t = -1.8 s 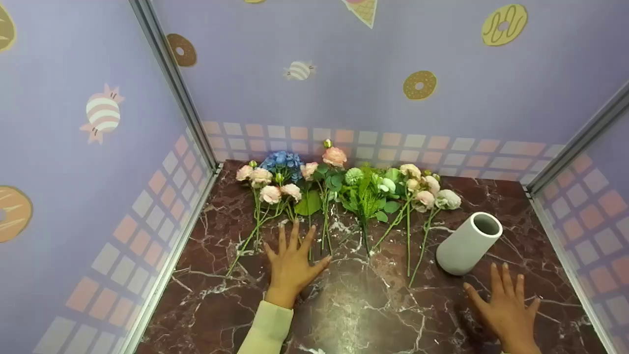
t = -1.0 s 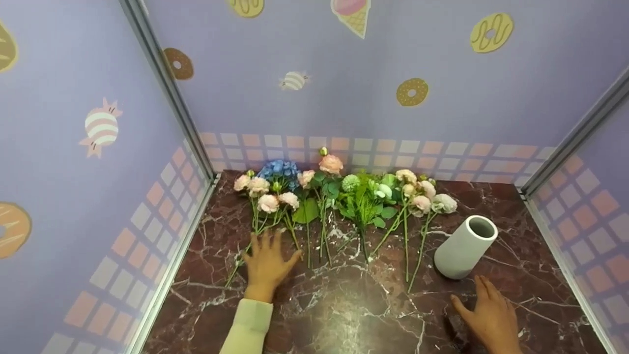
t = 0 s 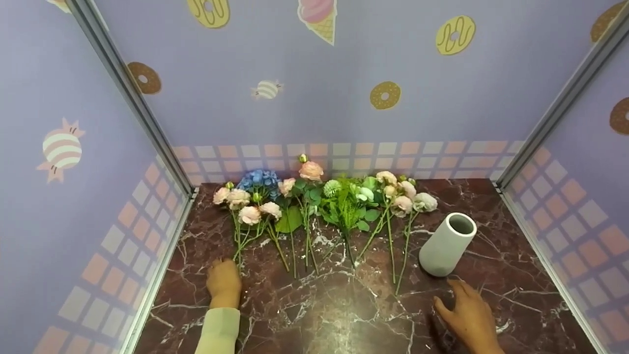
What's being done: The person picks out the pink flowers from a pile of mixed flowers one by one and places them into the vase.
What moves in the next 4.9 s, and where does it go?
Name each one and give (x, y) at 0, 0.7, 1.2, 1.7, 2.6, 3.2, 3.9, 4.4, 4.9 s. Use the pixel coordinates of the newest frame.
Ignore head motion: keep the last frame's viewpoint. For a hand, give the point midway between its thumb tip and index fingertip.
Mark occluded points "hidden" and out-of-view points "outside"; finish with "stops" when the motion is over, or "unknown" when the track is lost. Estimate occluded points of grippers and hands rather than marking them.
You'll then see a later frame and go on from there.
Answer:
pale pink rose stem with bud: (248, 233) (250, 233) (249, 228) (257, 223) (262, 221) (268, 222) (262, 214) (264, 213) (271, 208)
peach-pink rose stem with bud: (235, 218) (235, 218) (234, 219) (239, 222) (243, 224) (243, 229) (245, 228) (248, 230) (252, 229)
left hand: (224, 263) (226, 264) (229, 268) (239, 266) (252, 260) (259, 263) (263, 257) (268, 256) (275, 254)
right hand: (437, 284) (431, 288) (429, 286) (429, 287) (430, 291) (428, 293) stops

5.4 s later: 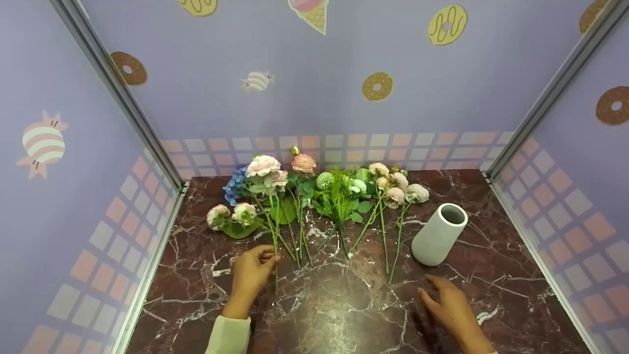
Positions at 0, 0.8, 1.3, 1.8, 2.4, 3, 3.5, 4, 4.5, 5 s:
pale pink rose stem with bud: (270, 203) (288, 204) (294, 206) (301, 210) (309, 215) (321, 220) (330, 223) (329, 226) (332, 229) (336, 229)
peach-pink rose stem with bud: (249, 225) (261, 236) (263, 238) (267, 241) (274, 247) (281, 254) (287, 257) (287, 256) (281, 257) (282, 265)
left hand: (276, 249) (293, 255) (295, 257) (301, 261) (310, 268) (319, 273) (325, 277) (324, 272) (327, 272) (331, 274)

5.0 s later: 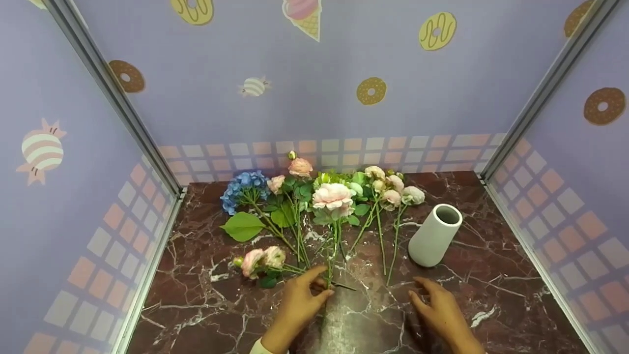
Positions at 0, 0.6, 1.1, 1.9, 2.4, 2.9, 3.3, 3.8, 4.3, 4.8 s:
pale pink rose stem with bud: (333, 231) (344, 234) (358, 239) (379, 247) (386, 252) (388, 250) (394, 248) (516, 170) (539, 145) (528, 154)
left hand: (328, 276) (337, 280) (348, 288) (362, 299) (365, 305) (368, 305) (365, 302) (347, 293) (340, 289) (341, 290)
right hand: (407, 280) (405, 279) (394, 276) (373, 279) (371, 280) (374, 276) (386, 268) (485, 194) (506, 160) (499, 171)

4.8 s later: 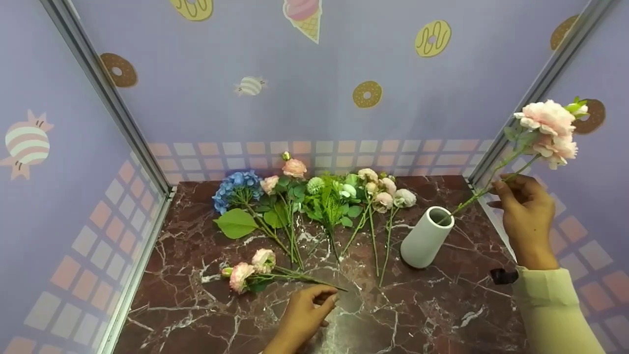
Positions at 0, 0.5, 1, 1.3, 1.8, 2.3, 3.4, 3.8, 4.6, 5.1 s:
pale pink rose stem with bud: (519, 159) (506, 165) (486, 176) (475, 184) (466, 194) (463, 199) stops
peach-pink rose stem with bud: (273, 275) (273, 275) (273, 275) (273, 275) (273, 275) (273, 275) (273, 275) (274, 274) (256, 265) (252, 263)
left hand: (336, 291) (338, 291) (336, 293) (336, 293) (335, 291) (333, 291) (320, 270) (312, 265) (271, 270) (265, 273)
right hand: (491, 175) (478, 181) (467, 193) (458, 199) (451, 211) (448, 217) (447, 239) (413, 264) (403, 273) (400, 279)

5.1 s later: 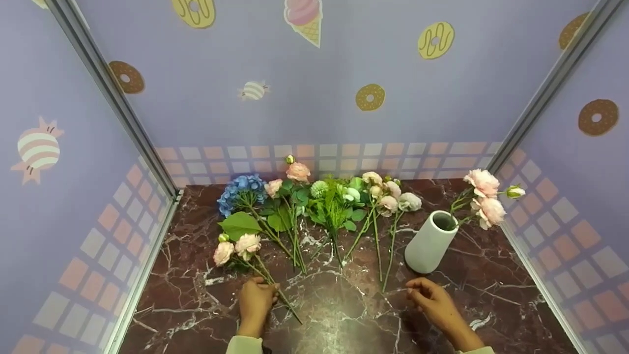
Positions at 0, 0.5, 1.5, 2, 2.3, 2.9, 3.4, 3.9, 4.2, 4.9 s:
peach-pink rose stem with bud: (255, 266) (257, 260) (265, 255) (272, 254) (277, 252) (287, 253) (296, 254) (303, 256) (310, 258) (323, 261)
left hand: (267, 277) (272, 275) (279, 274) (287, 274) (291, 274) (299, 276) (307, 281) (315, 285) (320, 287) (329, 291)
right hand: (403, 284) (402, 286) (400, 289) (398, 290) (397, 290) (394, 289) (386, 286) (375, 283) (372, 282) (352, 278)

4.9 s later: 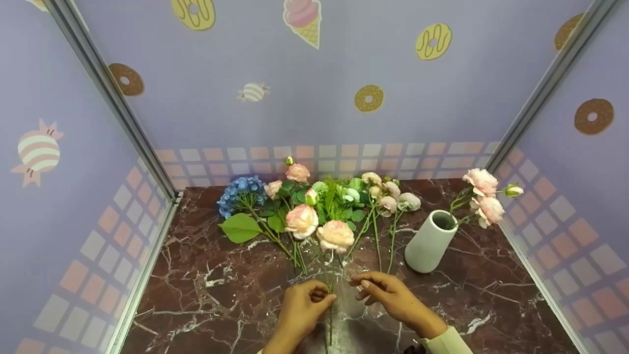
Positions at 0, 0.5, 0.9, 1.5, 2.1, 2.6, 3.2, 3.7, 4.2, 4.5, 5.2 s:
peach-pink rose stem with bud: (324, 261) (339, 263) (344, 266) (352, 267) (360, 267) (367, 270) (370, 270) (418, 235) (500, 172) (493, 177) (462, 205)
left hand: (330, 291) (339, 295) (343, 299) (349, 302) (356, 304) (358, 307) (360, 303) (351, 293) (345, 291) (343, 291) (339, 293)
right hand: (353, 277) (348, 277) (347, 276) (353, 275) (360, 272) (357, 274) (359, 279) (402, 241) (477, 176) (473, 179) (453, 201)

